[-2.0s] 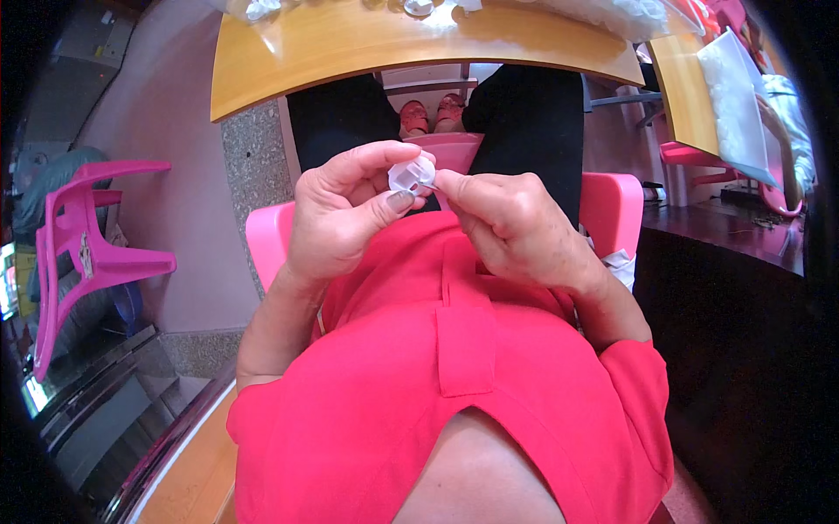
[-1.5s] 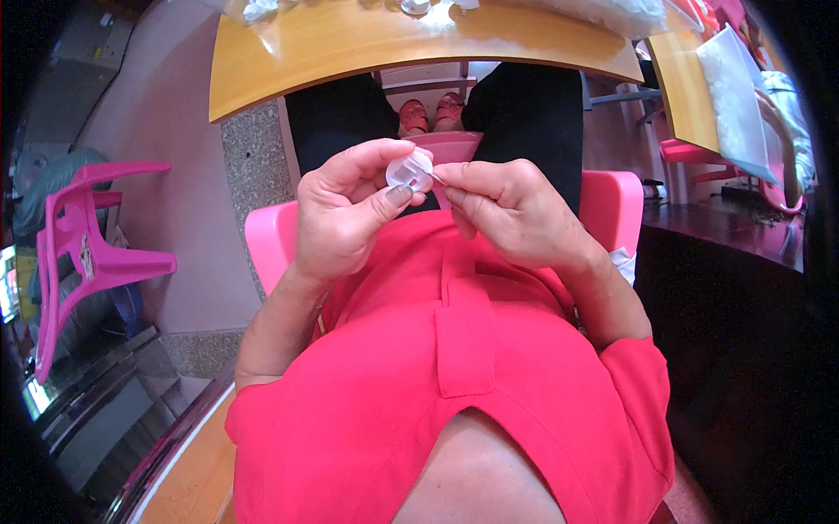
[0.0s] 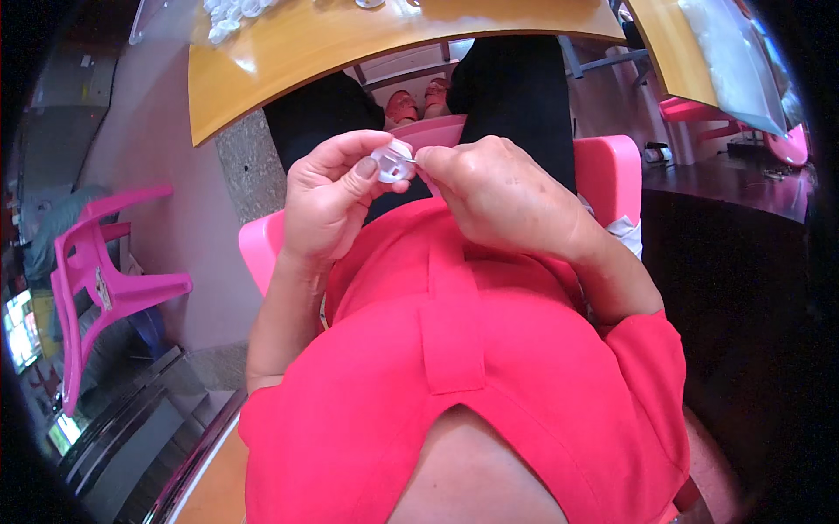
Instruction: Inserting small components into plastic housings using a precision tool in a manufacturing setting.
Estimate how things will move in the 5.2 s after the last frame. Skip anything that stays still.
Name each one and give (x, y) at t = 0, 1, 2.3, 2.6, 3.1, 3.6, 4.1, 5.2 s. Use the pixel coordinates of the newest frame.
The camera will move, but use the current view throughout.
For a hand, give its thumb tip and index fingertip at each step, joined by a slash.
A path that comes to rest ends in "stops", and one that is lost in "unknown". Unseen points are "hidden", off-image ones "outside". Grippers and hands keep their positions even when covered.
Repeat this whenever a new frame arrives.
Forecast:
slim metal precision knife: (410, 161) (409, 145) (407, 169) (413, 166) (425, 159) (418, 161) (414, 168) (431, 120)
round white plastic housing: (392, 161) (383, 146) (392, 163) (409, 179) (402, 161) (402, 159) (401, 156) hidden
left hand: (372, 162)/(387, 136) (370, 155)/(377, 119) (396, 175)/(397, 145) (415, 184)/(420, 164) (378, 159)/(398, 141) (384, 159)/(399, 140) (381, 150)/(398, 135) unknown
right hand: (447, 179)/(441, 177) (429, 169)/(419, 173) (438, 193)/(437, 186) (448, 203)/(451, 190) (473, 187)/(463, 173) (460, 189)/(452, 176) (458, 195)/(447, 177) (467, 148)/(471, 140)

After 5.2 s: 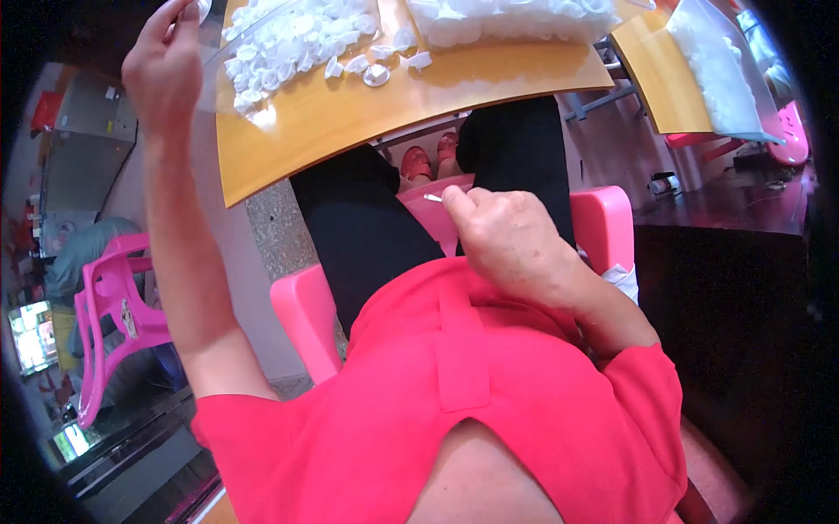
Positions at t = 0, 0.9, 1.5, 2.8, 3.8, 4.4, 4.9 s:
slim metal precision knife: (435, 198) (447, 194) (447, 216) (406, 245) (411, 229) (415, 235) (415, 235)
round white plastic housing: (355, 64) (373, 128) (412, 215) (390, 238) (392, 228) (402, 237) (400, 236)
left hand: (212, 13)/outside (368, 144)/(364, 136) (418, 239)/(405, 193) (383, 262)/(378, 222) (389, 247)/(383, 207) (401, 258)/(396, 222) (396, 255)/(395, 218)
right hand: (466, 221)/(469, 213) (451, 197)/(440, 181) (426, 215)/(418, 219) (432, 258)/(400, 247) (446, 247)/(422, 227) (449, 256)/(429, 238) (449, 255)/(434, 250)

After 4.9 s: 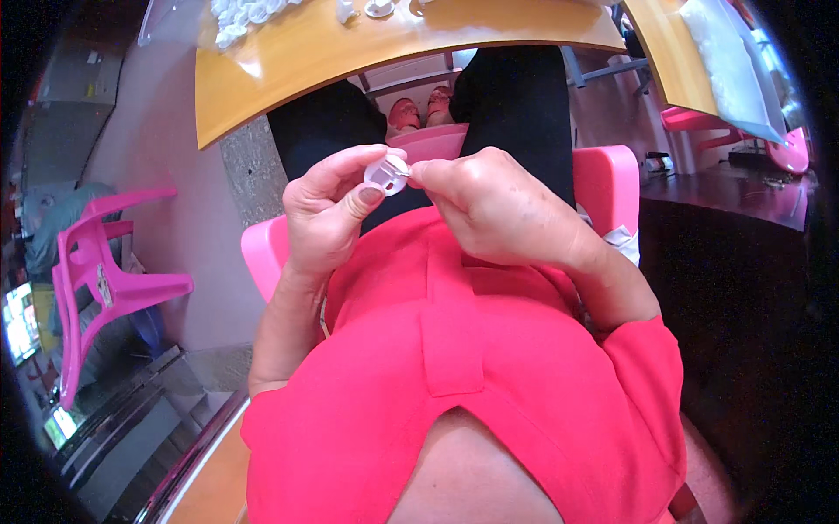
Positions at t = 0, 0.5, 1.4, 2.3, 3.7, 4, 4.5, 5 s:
slim metal precision knife: (405, 173) (409, 172) (399, 160) (396, 175) hidden hidden (413, 172) (425, 147)
round white plastic housing: (387, 173) (392, 174) (379, 160) (382, 168) (395, 175) (401, 178) (397, 170) (295, 91)
left hand: (382, 194)/(382, 151) (393, 193)/(389, 154) (377, 182)/(370, 135) (391, 190)/(379, 152) (377, 182)/(389, 158) (391, 189)/(398, 164) (376, 169)/(392, 149) (290, 98)/(279, 73)
right hand: (444, 197)/(426, 191) (446, 193)/(430, 181) (413, 178)/(404, 185) (428, 199)/(415, 189) (448, 202)/(435, 173) (443, 199)/(439, 174) (465, 194)/(442, 179) (470, 168)/(457, 153)

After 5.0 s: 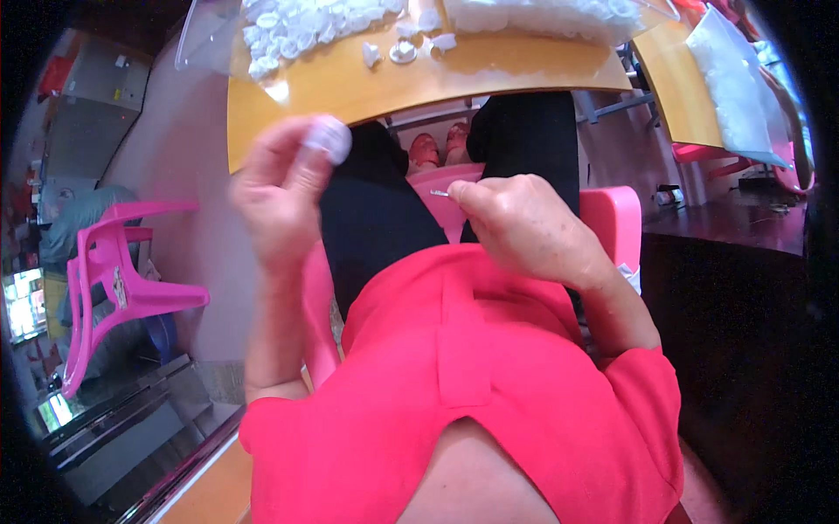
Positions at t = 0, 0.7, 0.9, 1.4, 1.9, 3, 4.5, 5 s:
slim metal precision knife: (442, 194) (437, 195) (436, 188) (442, 178) (437, 193) (412, 212) (430, 214) (429, 205)
round white plastic housing: (371, 54) (362, 58) (361, 59) (424, 207) (421, 223) (391, 207) (415, 217) (414, 204)
left hand: (322, 146)/(313, 121) (364, 62)/(365, 31) (369, 73)/(366, 47) (429, 227)/(425, 186) (403, 229)/(416, 191) (390, 226)/(379, 186) (406, 228)/(408, 206) (400, 209)/(410, 179)
right hand: (481, 214)/(470, 200) (480, 218)/(472, 206) (477, 212)/(467, 200) (437, 202)/(434, 201) (434, 212)/(423, 203) (440, 232)/(413, 211) (464, 232)/(447, 226) (456, 223)/(454, 221)

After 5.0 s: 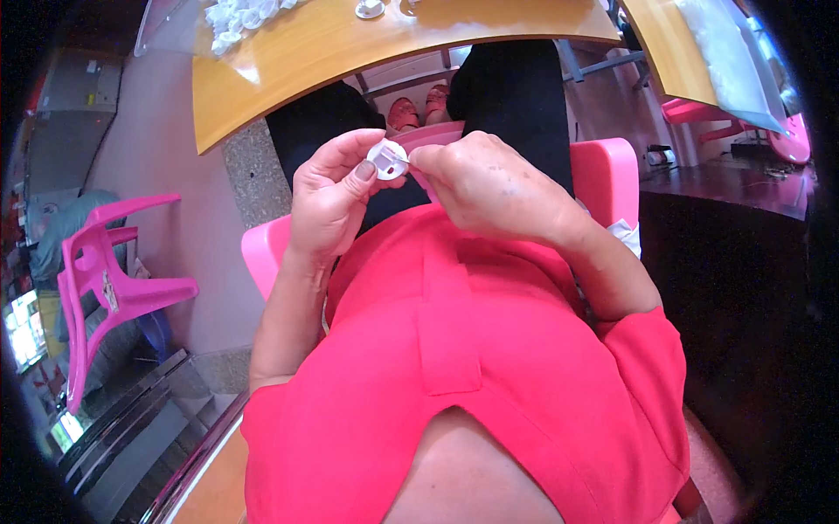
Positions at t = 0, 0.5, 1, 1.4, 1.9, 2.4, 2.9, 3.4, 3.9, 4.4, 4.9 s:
slim metal precision knife: (404, 160) (408, 162) (398, 157) (391, 154) (389, 153) (397, 167) (399, 168) (401, 169) (403, 177) (400, 179) (403, 163)
round white plastic housing: (387, 160) (393, 167) (403, 179) (364, 148) (372, 150) (383, 163) (398, 172) (382, 165) (391, 173) (392, 174) (390, 160)
left hand: (371, 166)/(381, 134) (381, 173)/(387, 145) (396, 181)/(400, 155) (353, 159)/(353, 117) (367, 165)/(368, 125) (387, 178)/(386, 145) (403, 177)/(407, 154) (365, 163)/(381, 139) (376, 169)/(395, 151) (384, 171)/(398, 156) (372, 154)/(393, 140)
right hand: (435, 177)/(432, 175) (447, 189)/(440, 177) (459, 191)/(446, 185) (410, 167)/(404, 177) (405, 172)/(394, 178) (425, 190)/(422, 183) (434, 195)/(434, 181) (441, 187)/(433, 167) (444, 196)/(427, 165) (427, 199)/(434, 187) (439, 187)/(437, 176)

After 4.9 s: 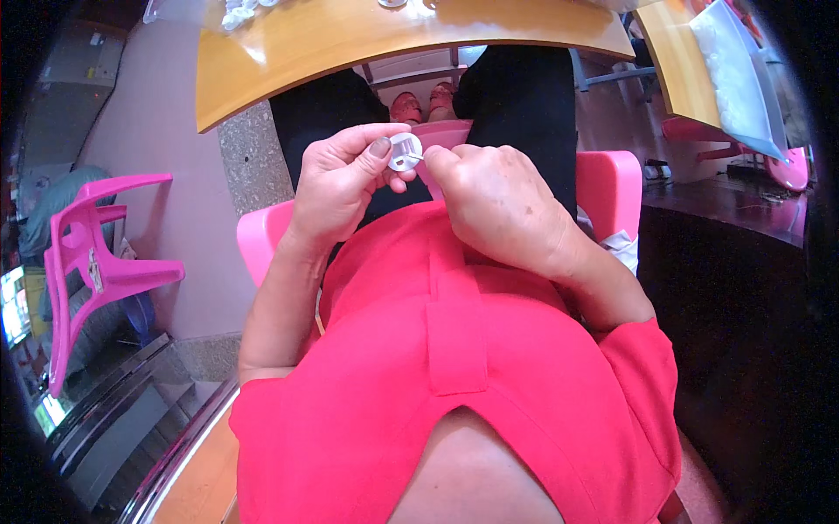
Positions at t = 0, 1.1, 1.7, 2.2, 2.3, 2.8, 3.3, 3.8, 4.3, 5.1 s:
slim metal precision knife: (417, 156) (428, 139) (420, 149) (421, 140) (423, 143) (416, 134) (418, 136) (440, 96) (431, 125) (394, 165)
round white plastic housing: (404, 152) (393, 144) (390, 144) (393, 146) (373, 136) hidden hidden hidden hidden hidden
round white plastic housing: (392, 1) (392, 1) (392, 1) (392, 1) (392, 1) (392, 1) (386, 5) (405, 88) (413, 161) (375, 155)
left hand: (387, 144)/(408, 132) (364, 133)/(395, 119) (364, 143)/(389, 120) (365, 144)/(392, 124) (346, 136)/(370, 114) outside (386, 8)/outside (371, 75)/(406, 66) (388, 168)/(400, 128) (362, 178)/(365, 126)
right hand: (452, 184)/(450, 172) (461, 163)/(448, 155) (452, 170)/(440, 156) (459, 159)/(446, 146) (460, 166)/(450, 148) (452, 158)/(453, 150) (451, 165)/(449, 158) (448, 119)/(438, 107) (437, 153)/(434, 145) (437, 188)/(403, 156)

